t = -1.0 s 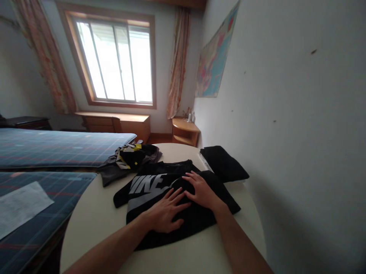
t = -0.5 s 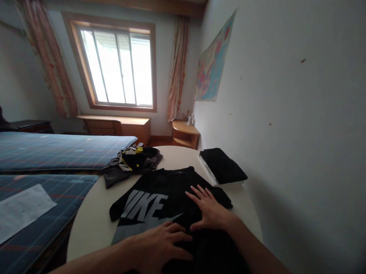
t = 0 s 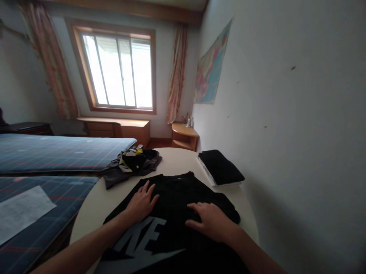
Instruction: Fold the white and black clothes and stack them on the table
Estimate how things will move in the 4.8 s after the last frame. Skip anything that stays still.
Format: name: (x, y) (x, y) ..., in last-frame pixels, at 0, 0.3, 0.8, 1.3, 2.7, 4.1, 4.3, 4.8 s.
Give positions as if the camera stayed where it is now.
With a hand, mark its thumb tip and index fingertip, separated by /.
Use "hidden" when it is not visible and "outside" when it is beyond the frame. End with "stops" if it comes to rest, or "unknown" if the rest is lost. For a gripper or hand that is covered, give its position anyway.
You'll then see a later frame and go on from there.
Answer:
black Nike T-shirt: (170, 232) (168, 230) (164, 220) (165, 221) (158, 222) stops
left hand: (156, 195)/(155, 185) (139, 187)/(141, 181) (140, 155)/(140, 152) (164, 188)/(161, 178) (169, 193)/(169, 181) (176, 200)/(178, 186) (170, 189)/(172, 179) (171, 187)/(174, 187)
right hand: (189, 225)/(188, 206) (194, 197)/(196, 190) (204, 167)/(203, 167) (177, 192)/(180, 182) (194, 188)/(197, 182) (202, 176)/(208, 167) (197, 180)/(195, 172) (186, 210)/(184, 196)

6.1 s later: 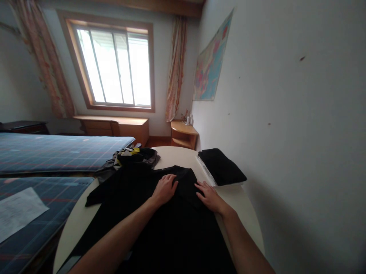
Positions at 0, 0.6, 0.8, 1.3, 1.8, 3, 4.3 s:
black Nike T-shirt: (159, 227) (156, 223) (156, 223) (156, 219) (159, 221) (159, 225) (157, 226)
left hand: (176, 181)/(176, 176) (149, 167)/(144, 168) (143, 167)/(139, 168) (145, 155)/(148, 155) (159, 174)/(158, 168) (183, 195)/(183, 185) (181, 185)/(183, 179)
right hand: (197, 193)/(194, 185) (198, 194)/(196, 187) (198, 193)/(196, 188) (195, 193)/(196, 186) (191, 194)/(193, 184) (202, 189)/(203, 187) (184, 199)/(183, 189)

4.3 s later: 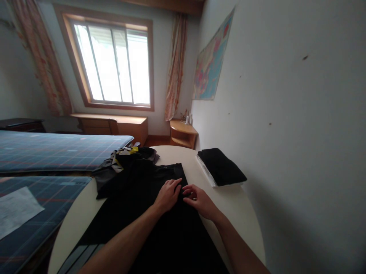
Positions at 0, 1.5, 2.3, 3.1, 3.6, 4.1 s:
black Nike T-shirt: (156, 227) (152, 227) (166, 222) (174, 216) stops
left hand: (180, 185)/(182, 179) (165, 183)/(169, 179) (172, 189)/(176, 179) (167, 178)/(168, 171) (166, 177)/(169, 171) (170, 180)/(172, 174)
right hand: (184, 200)/(183, 190) (166, 229)/(166, 201) (177, 209)/(176, 187) (213, 208)/(212, 201) (220, 248)/(220, 245) (213, 229)/(215, 229)

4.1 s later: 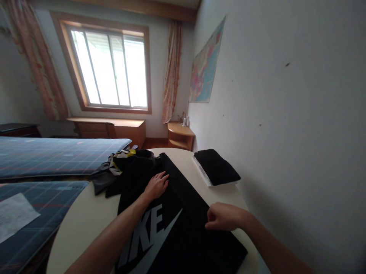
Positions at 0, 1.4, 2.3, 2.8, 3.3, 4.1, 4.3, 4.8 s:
left hand: (167, 181)/(169, 175) (141, 188)/(138, 181) (130, 179)/(130, 178) (147, 177)/(144, 166) (145, 199)/(146, 184) (139, 195)/(143, 192) (137, 196)/(143, 193) (143, 186)/(141, 188)
right hand: (208, 227)/(210, 227) (178, 186)/(184, 180) (179, 187)/(183, 180) (179, 187)/(183, 180) (177, 186)/(181, 180) (164, 174)/(165, 168) (158, 170)/(158, 165) (153, 168)/(150, 159)

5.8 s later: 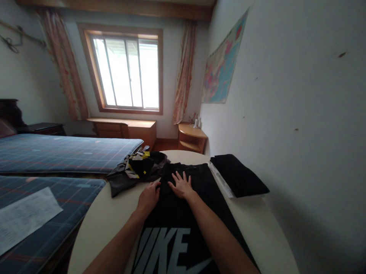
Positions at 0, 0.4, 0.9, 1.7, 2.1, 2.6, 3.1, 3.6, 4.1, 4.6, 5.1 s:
black Nike T-shirt: (186, 222) (185, 223) (185, 224) (195, 223) (195, 224) (193, 212) (194, 212) (197, 215) (196, 217) stops
left hand: (158, 188)/(161, 184) (158, 187)/(158, 181) (163, 188)/(162, 185) (188, 217)/(191, 201) (189, 222)/(191, 202) (180, 206)/(179, 193) (175, 219)/(173, 211) (176, 205)/(173, 210) (184, 234)/(185, 224) (178, 257)/(182, 237) (183, 246)/(184, 232)
right hand: (168, 181)/(172, 173) (167, 182)/(167, 177) (162, 182)/(167, 174) (190, 183)/(187, 173) (189, 196)/(187, 188) (187, 181)/(187, 174) (188, 195)/(186, 193) (179, 245)/(176, 218) (194, 215)/(186, 201) (195, 214)/(184, 202) (195, 212)/(183, 202)

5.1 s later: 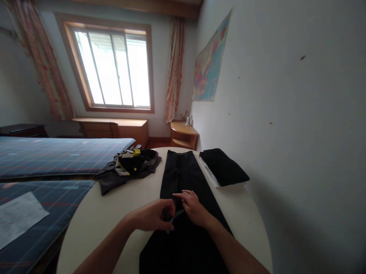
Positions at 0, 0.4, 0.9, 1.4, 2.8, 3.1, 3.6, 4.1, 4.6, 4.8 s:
black Nike T-shirt: (185, 207) (188, 207) (189, 208) (184, 196) (185, 205) (185, 205) (185, 209) stops
left hand: (171, 231)/(172, 219) (177, 250)/(185, 226) (185, 238)/(191, 213) (175, 211)/(178, 193) (184, 242)/(192, 239) (183, 235)/(188, 239) (182, 234)/(193, 235) (187, 229)/(189, 236) (187, 236)/(192, 235) (186, 242)/(193, 227)
right hand: (183, 202)/(173, 194) (184, 193)/(182, 191) (186, 200)/(185, 190) (182, 190)/(184, 182) (192, 204)/(185, 197) (191, 204)/(184, 197) (190, 205)/(184, 200) (185, 195)/(180, 188) stops

